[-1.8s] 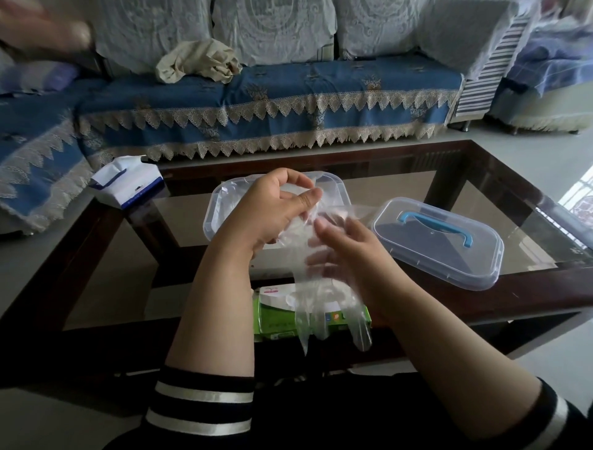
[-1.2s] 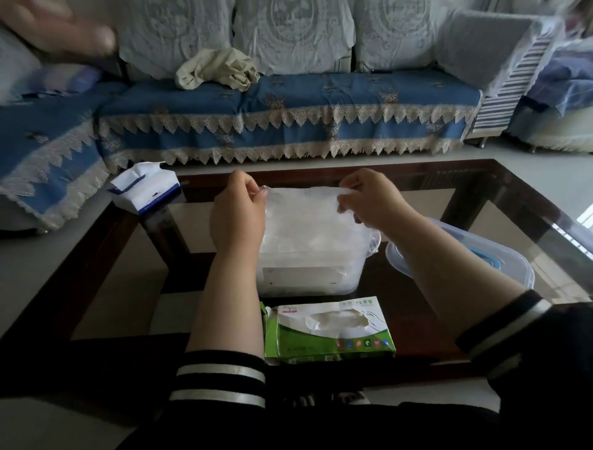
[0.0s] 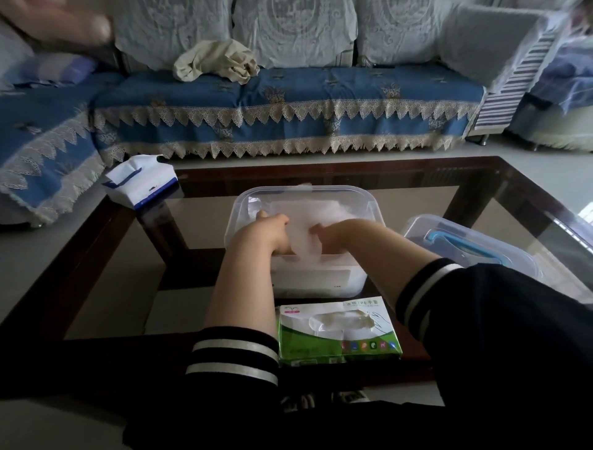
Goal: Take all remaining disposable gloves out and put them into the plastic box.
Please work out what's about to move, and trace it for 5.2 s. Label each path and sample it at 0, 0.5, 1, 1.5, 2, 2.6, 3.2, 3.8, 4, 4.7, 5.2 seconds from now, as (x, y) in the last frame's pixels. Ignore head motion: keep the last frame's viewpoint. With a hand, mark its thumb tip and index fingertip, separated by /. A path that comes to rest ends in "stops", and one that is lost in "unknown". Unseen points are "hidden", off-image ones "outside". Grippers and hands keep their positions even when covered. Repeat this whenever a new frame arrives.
green cardboard glove box: (337, 329) (337, 329) (318, 336) (338, 353) (336, 350) (338, 335) (338, 335) (338, 335) (338, 335) (330, 337) (339, 345)
clear disposable glove: hidden hidden hidden hidden hidden (377, 302) (404, 296) (325, 224) (326, 226) (340, 246) (340, 246)
left hand: (290, 250)/(285, 217) (290, 222)/(285, 227) (311, 267)/(310, 262) (338, 302)/(343, 283) (336, 338)/(328, 300) (269, 203)/(316, 233) (354, 204)/(392, 201) (276, 214)/(268, 187) (278, 221)/(267, 195) (271, 207)/(271, 204) (351, 345)/(346, 308)
right hand: (314, 248)/(317, 224) (324, 219)/(329, 206) (327, 318)/(316, 311) (331, 326)/(319, 313) (331, 315)/(328, 312) (388, 249)/(392, 249) (371, 266)/(386, 210) (365, 218)/(386, 185) (369, 229)/(376, 207) (335, 333)/(334, 311) (336, 314)/(332, 311)

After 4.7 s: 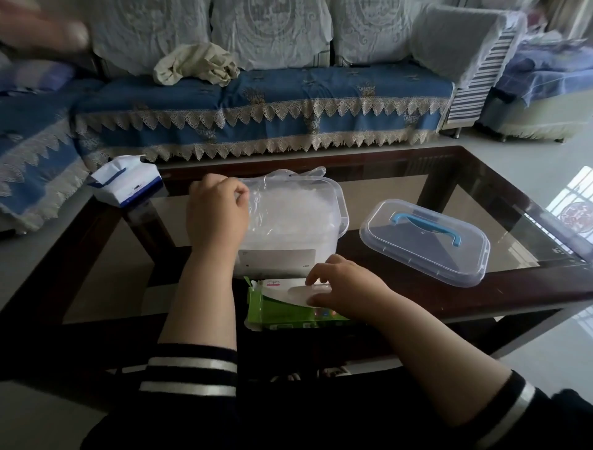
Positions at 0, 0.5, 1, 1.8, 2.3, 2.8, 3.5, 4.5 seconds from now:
green cardboard glove box: (301, 304) (311, 312) (310, 307) (305, 300) (305, 300) (305, 300) (305, 300) (300, 307)
clear disposable glove: hidden hidden (336, 232) (309, 262) (287, 194) (263, 200) (264, 218) (276, 213)
left hand: (243, 192)/(244, 190) (320, 310)/(316, 280) (310, 272)/(307, 273) (286, 207)/(309, 200) (235, 164)/(241, 146) (226, 190)/(238, 186) (250, 229)/(236, 222) (290, 317)/(289, 280)
right hand: (304, 299)/(304, 281) (306, 284)/(303, 282) (372, 202)/(366, 205) (340, 245)/(338, 189) (330, 158)/(342, 132) (270, 193)/(280, 170) (274, 240)/(253, 213) (301, 302)/(283, 288)

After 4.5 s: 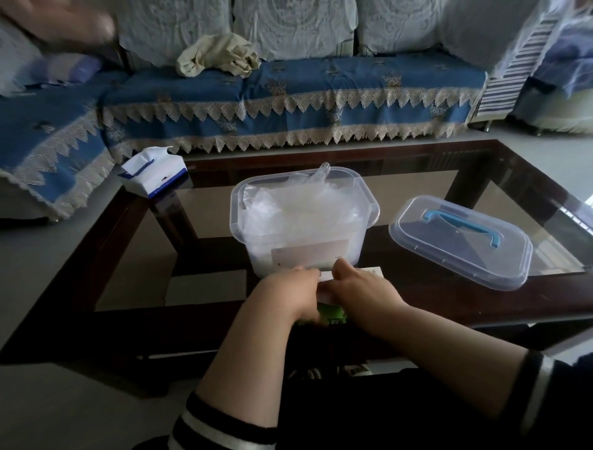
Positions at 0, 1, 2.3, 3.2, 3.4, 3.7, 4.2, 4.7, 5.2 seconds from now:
green cardboard glove box: (329, 304) (336, 305) (335, 299) (335, 299) (335, 299) (335, 299) (335, 299) (341, 307) (334, 307)
clear disposable glove: hidden hidden (347, 233) (313, 179) (301, 192) (298, 199) (306, 201) stops
left hand: (321, 315)/(318, 277) (332, 309)/(323, 276) (353, 195)/(354, 193) (288, 167)/(270, 163) (287, 198)/(264, 173) (264, 206)/(261, 193) (257, 194)/(261, 201) (353, 304)/(330, 296) (326, 300)/(326, 274)
right hand: (331, 300)/(312, 285) (333, 286)/(332, 276) (361, 237)/(369, 198) (352, 173)/(354, 147) (343, 180)/(333, 161) (343, 192)/(332, 179) (397, 185)/(406, 170) (334, 290)/(330, 283) (332, 284)/(324, 281)

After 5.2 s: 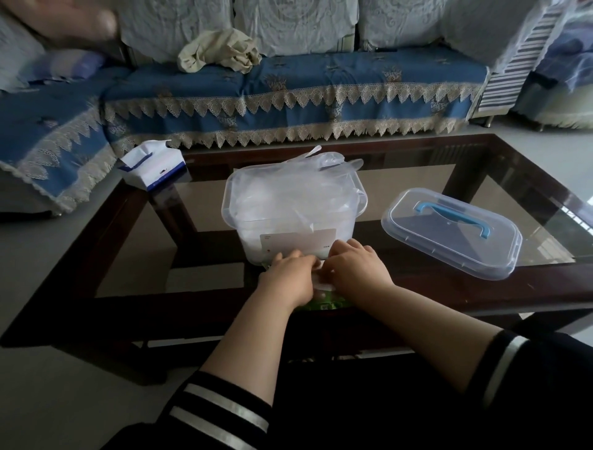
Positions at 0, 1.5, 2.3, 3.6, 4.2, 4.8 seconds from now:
green cardboard glove box: (324, 295) (319, 281) stops
clear disposable glove: hidden (350, 222) (285, 178) (283, 184) (288, 198) (295, 189)
left hand: (316, 287)/(317, 263) (325, 170)/(346, 169) (270, 176)/(248, 154) (269, 186)/(268, 186) (284, 221)/(283, 200) (274, 195)/(274, 186)
right hand: (321, 272)/(315, 269) (363, 182)/(388, 126) (320, 175)/(323, 126) (285, 198)/(285, 167) (297, 211)/(301, 200) (325, 215)/(326, 217)

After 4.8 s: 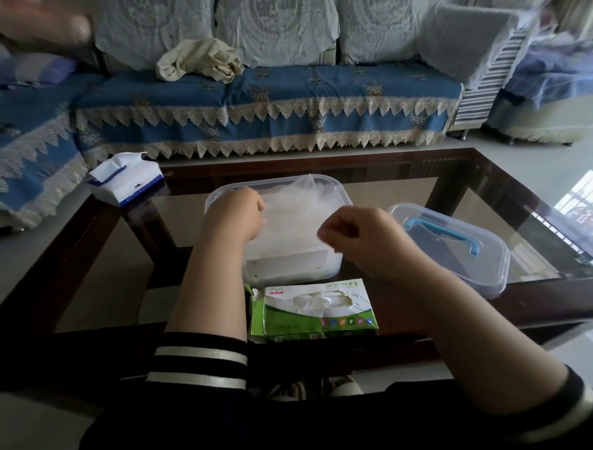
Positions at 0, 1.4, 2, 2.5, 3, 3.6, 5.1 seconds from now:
clear disposable glove: hidden (315, 285) (326, 244) (290, 175) (271, 216) (279, 216) (279, 216)
left hand: (260, 213)/(260, 204) (309, 316)/(297, 287) (333, 172)/(311, 140) (241, 177)/(255, 148) (235, 225)/(244, 200) (229, 204)/(239, 190) (316, 308)/(312, 287)
right hand: (317, 238)/(317, 240) (329, 238)/(330, 248) (355, 206)/(361, 204) (288, 214)/(288, 165) (289, 232)/(285, 214) (319, 213)/(321, 218) (340, 254)/(335, 271)

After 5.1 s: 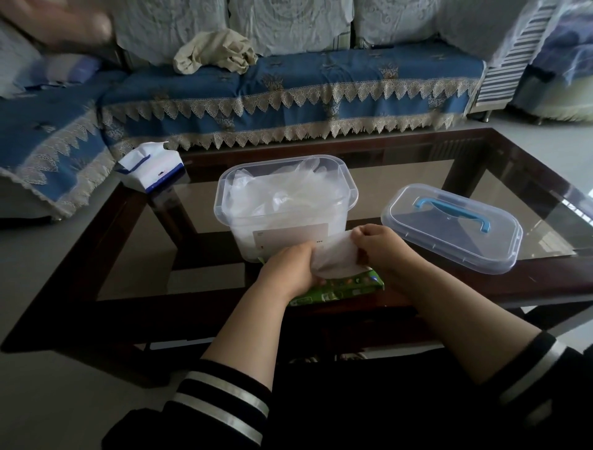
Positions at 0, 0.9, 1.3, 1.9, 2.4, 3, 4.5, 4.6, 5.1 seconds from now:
green cardboard glove box: (329, 283) (336, 280) (342, 282) (343, 278) (336, 279) (339, 275) (339, 275) (339, 275) (344, 281)
clear disposable glove: (335, 255) (350, 250) (369, 245) (375, 251) (358, 226) (290, 183) (288, 188) stops
left hand: (326, 280)/(322, 261) (342, 269)/(332, 243) (394, 225)/(352, 227) (378, 220)/(365, 223) (354, 154)/(354, 161) (228, 142)/(222, 131) (331, 221)/(302, 231) (337, 248)/(312, 239) (351, 205)/(338, 211)
right hand: (348, 229)/(344, 245) (350, 214)/(355, 219) (358, 287)/(354, 233) (354, 280)/(353, 239) (362, 283)/(362, 235) (382, 180)/(389, 165) (333, 243)/(346, 251) (334, 242)/(346, 245) (341, 285)/(333, 241)

